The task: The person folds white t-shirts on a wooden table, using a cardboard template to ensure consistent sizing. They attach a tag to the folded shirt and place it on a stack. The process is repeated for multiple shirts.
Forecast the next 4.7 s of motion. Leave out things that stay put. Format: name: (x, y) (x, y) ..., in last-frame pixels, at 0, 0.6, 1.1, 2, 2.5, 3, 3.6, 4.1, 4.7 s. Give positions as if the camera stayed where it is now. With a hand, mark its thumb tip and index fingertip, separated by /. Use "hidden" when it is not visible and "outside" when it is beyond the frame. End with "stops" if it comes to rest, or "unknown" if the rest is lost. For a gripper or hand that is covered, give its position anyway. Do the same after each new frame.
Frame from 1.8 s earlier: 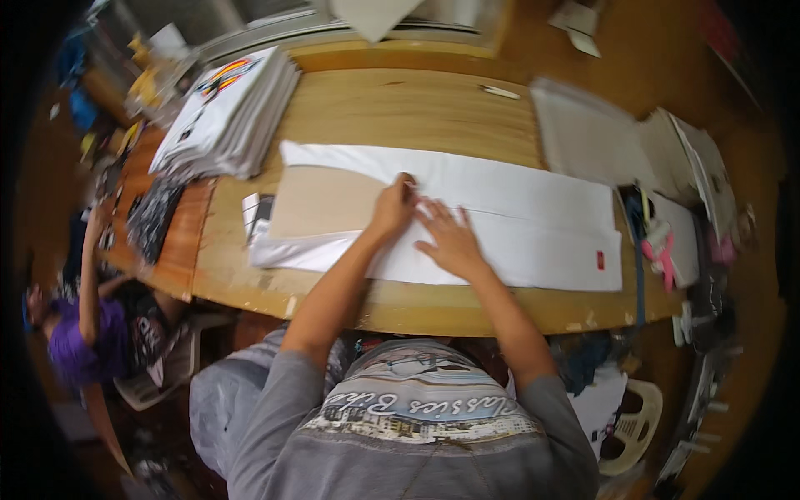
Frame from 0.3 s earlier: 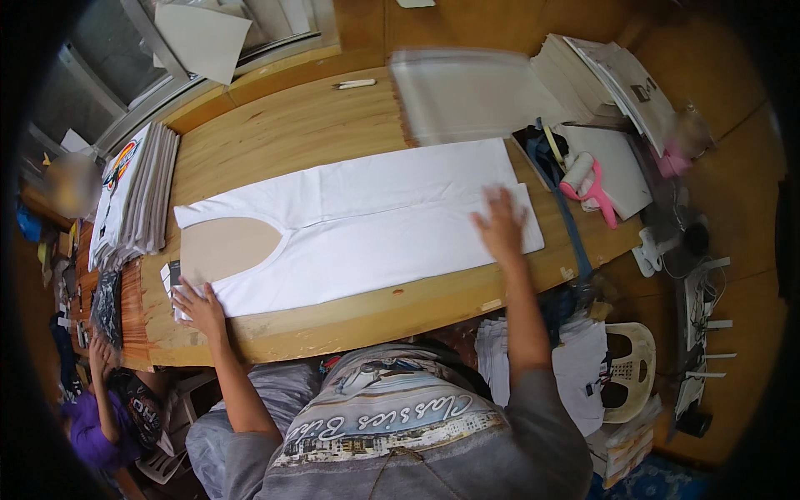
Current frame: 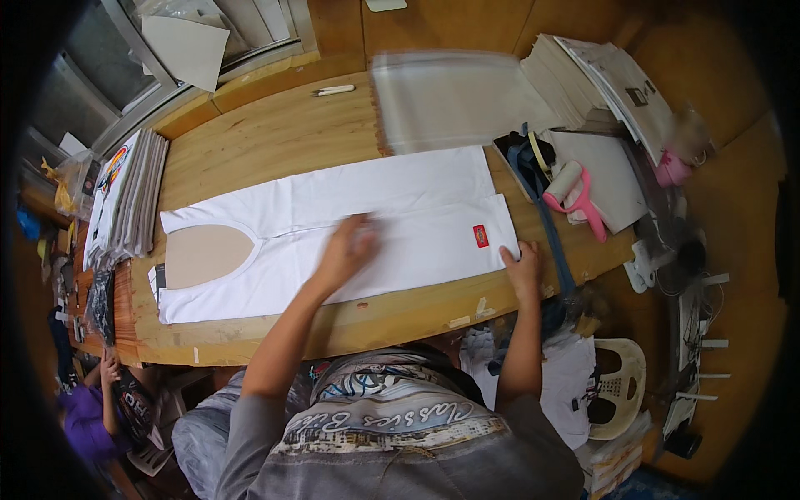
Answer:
white Dickies sleeveless shirt: (344, 234) (329, 231) (318, 240) (304, 242) (304, 231) (346, 287) (321, 260) (319, 258) (226, 159)
brown cardboard template: (206, 254) (206, 254) (206, 254) (206, 254) (206, 254) (291, 248) hidden hidden hidden
black and white hang tags: (156, 280) (156, 280) (156, 280) (156, 280) (156, 280) (156, 280) (156, 280) (156, 280) (208, 100)
left hand: (367, 236)/(363, 215) (428, 203)/(409, 191) (459, 236)/(446, 203) (479, 278)/(476, 243) (478, 260)/(478, 243) (380, 291)/(355, 250) (240, 311)/(244, 318) (239, 315)/(231, 324) (148, 242)/(136, 229)
right hand: (503, 247)/(515, 241) (453, 277)/(446, 259) (434, 194)/(424, 181) (482, 179)/(450, 165) (482, 176)/(452, 161) (509, 92)/(497, 80) (251, 196)/(251, 187) (254, 200)/(257, 185) (303, 120)/(291, 105)

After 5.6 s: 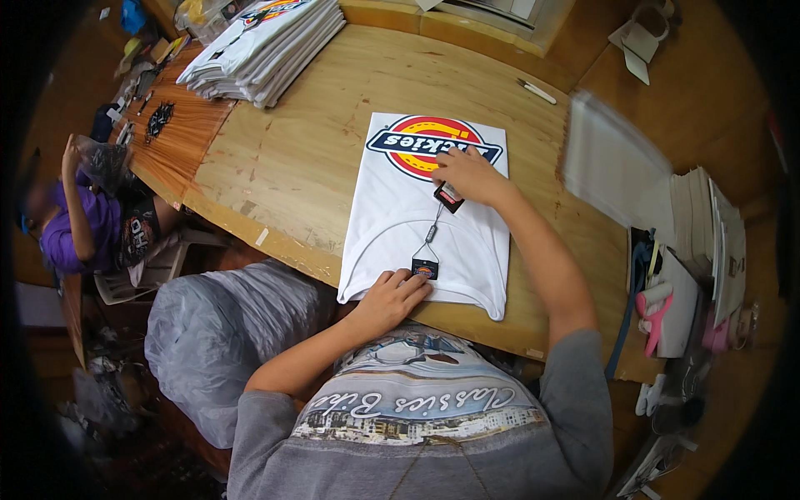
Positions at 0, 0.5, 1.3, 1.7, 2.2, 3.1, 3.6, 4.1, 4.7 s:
white Dickies sleeveless shirt: (428, 210) (429, 209) (429, 209) (429, 209) (429, 209) (429, 209) (429, 209) (431, 213) (402, 161)
black and white hang tags: (450, 192) (458, 177) (457, 181) (457, 183) (457, 182) (453, 195) (445, 176) (446, 178) (416, 125)
left hand: (414, 304)/(429, 286) (423, 288)/(421, 277) (434, 237)/(430, 237) (436, 237)/(431, 234) (434, 240)/(430, 238) (438, 238)/(424, 223) (417, 264)/(405, 232) (366, 282)/(343, 274) (300, 218)/(289, 207)
right hand: (457, 188)/(438, 179) (477, 212)/(473, 208) (444, 234)/(442, 228) (444, 234)/(444, 228) (446, 235)/(443, 228) (454, 184)/(438, 185) (455, 183)/(444, 175) (495, 278)/(497, 267) (474, 223)/(469, 191)

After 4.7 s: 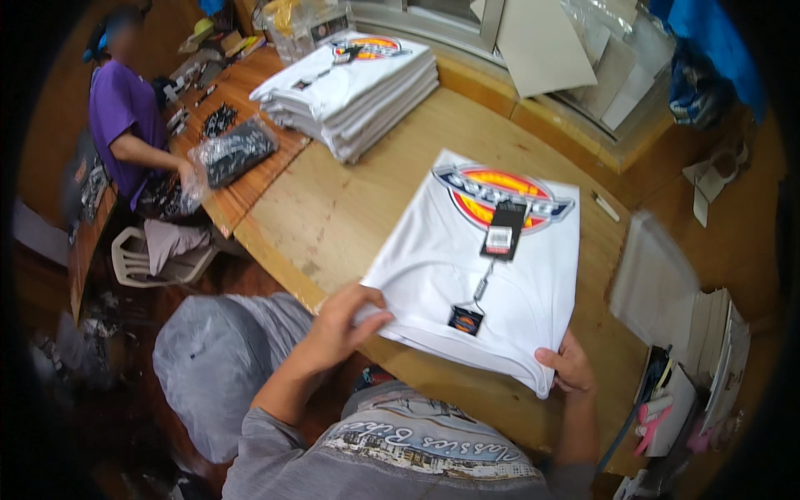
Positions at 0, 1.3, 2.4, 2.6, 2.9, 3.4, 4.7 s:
white Dickies sleeveless shirt: (481, 265) (394, 64) hidden hidden hidden hidden hidden
left hand: (387, 318)/(379, 306) (374, 143)/(355, 122) outside outside outside outside outside
right hand: (540, 352)/(539, 315) (458, 462)/(450, 452) outside outside outside outside outside

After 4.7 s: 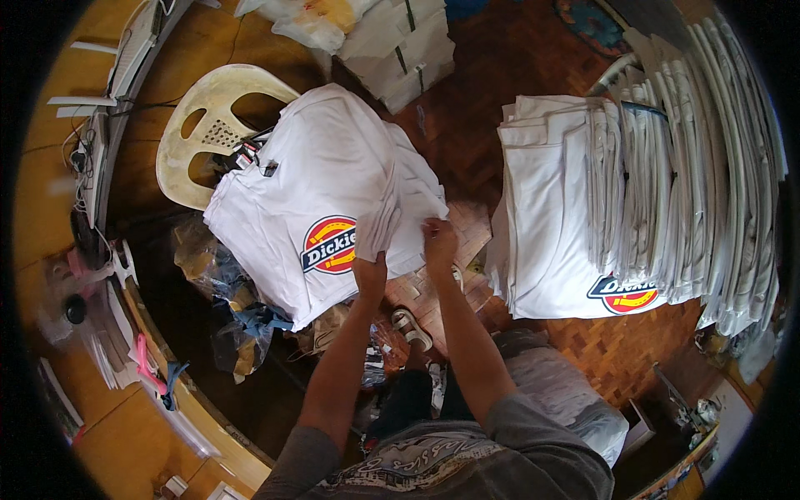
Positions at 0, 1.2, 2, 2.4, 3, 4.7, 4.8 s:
bunch of white Dickies shirts: (310, 200) (314, 205) (315, 201) (314, 202) (313, 201) (283, 263) (284, 277)
left hand: (383, 248)/(376, 239) (389, 252)/(382, 239) (378, 242)/(370, 231) (388, 246)/(376, 235) (382, 243)/(373, 235) (294, 337)/(316, 304) (286, 342)/(305, 311)
right hand: (426, 226)/(431, 221) (390, 238)/(392, 232) (416, 222)/(422, 218) (396, 231)/(400, 228) (427, 212)/(430, 211) (318, 324)/(319, 292) (311, 351)/(309, 317)

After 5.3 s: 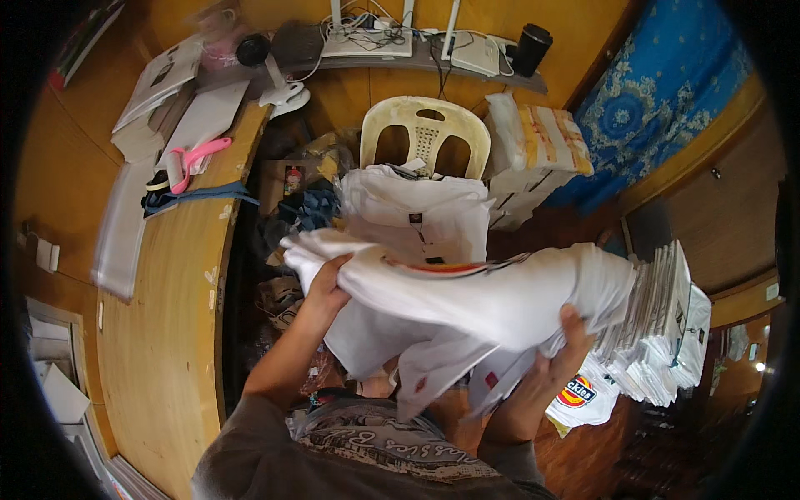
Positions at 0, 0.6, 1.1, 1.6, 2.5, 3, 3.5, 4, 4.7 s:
bunch of white Dickies shirts: (456, 300) (431, 235) (393, 231) stops
white Dickies sleeveless shirt: hidden (425, 238) (424, 245) (429, 244) (346, 257) (352, 403) (301, 349) (415, 245) (336, 337)
left hand: (352, 252)/(363, 248) (356, 164)/(356, 161) outside (272, 433)/(293, 439) (334, 265)/(335, 226) (369, 385)/(369, 359) (187, 388)/(187, 365) (275, 178)/(262, 166) (180, 421)/(175, 407)
right hand: (565, 311)/(593, 286) (430, 349)/(432, 343) (424, 322)/(427, 320) (400, 325)/(413, 321) (382, 236)/(366, 211) (390, 350)/(401, 322) (487, 327)/(486, 313) (625, 213)/(621, 201) (579, 129)/(578, 126)

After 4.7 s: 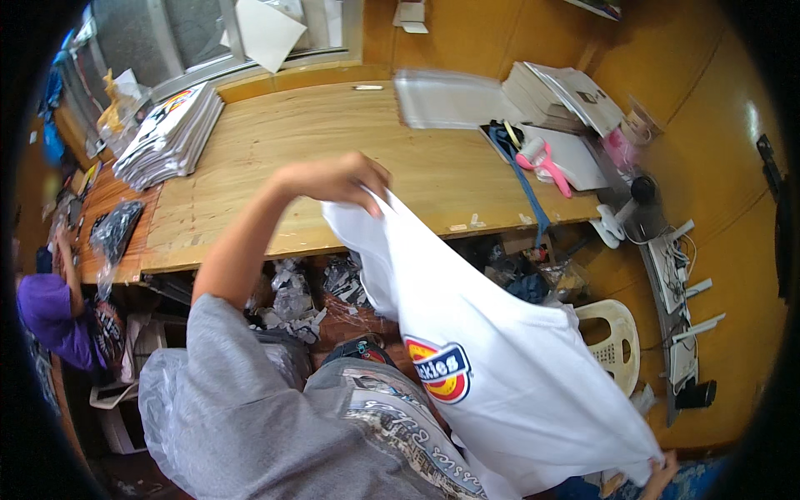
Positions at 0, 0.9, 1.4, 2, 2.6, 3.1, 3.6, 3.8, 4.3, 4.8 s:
white Dickies sleeveless shirt: (494, 362) (254, 51) (303, 19) (327, 158) (327, 184) (345, 186) (350, 192) (350, 192) (364, 206) (360, 202)
black and white hang tags: hidden hidden (196, 121) (218, 153) (234, 175) (258, 139) (208, 172) stops
left hand: (380, 225)/(386, 215) (46, 163)/(54, 160) (139, 54)/(142, 44) (194, 240)/(201, 233) (225, 190)/(218, 185) (258, 143)/(261, 136) (267, 196)/(268, 177) (251, 166)/(248, 150) (240, 158)/(229, 155) (237, 159)/(226, 153)
right hand: (655, 460)/(657, 458) (701, 75)/(697, 68) (619, 4)/(621, 1) (555, 222)/(550, 215) (479, 192)/(484, 179) (480, 194)/(483, 179) (481, 196)/(483, 180) (480, 196)/(482, 180) (485, 133)/(480, 128) (416, 128)/(421, 112)

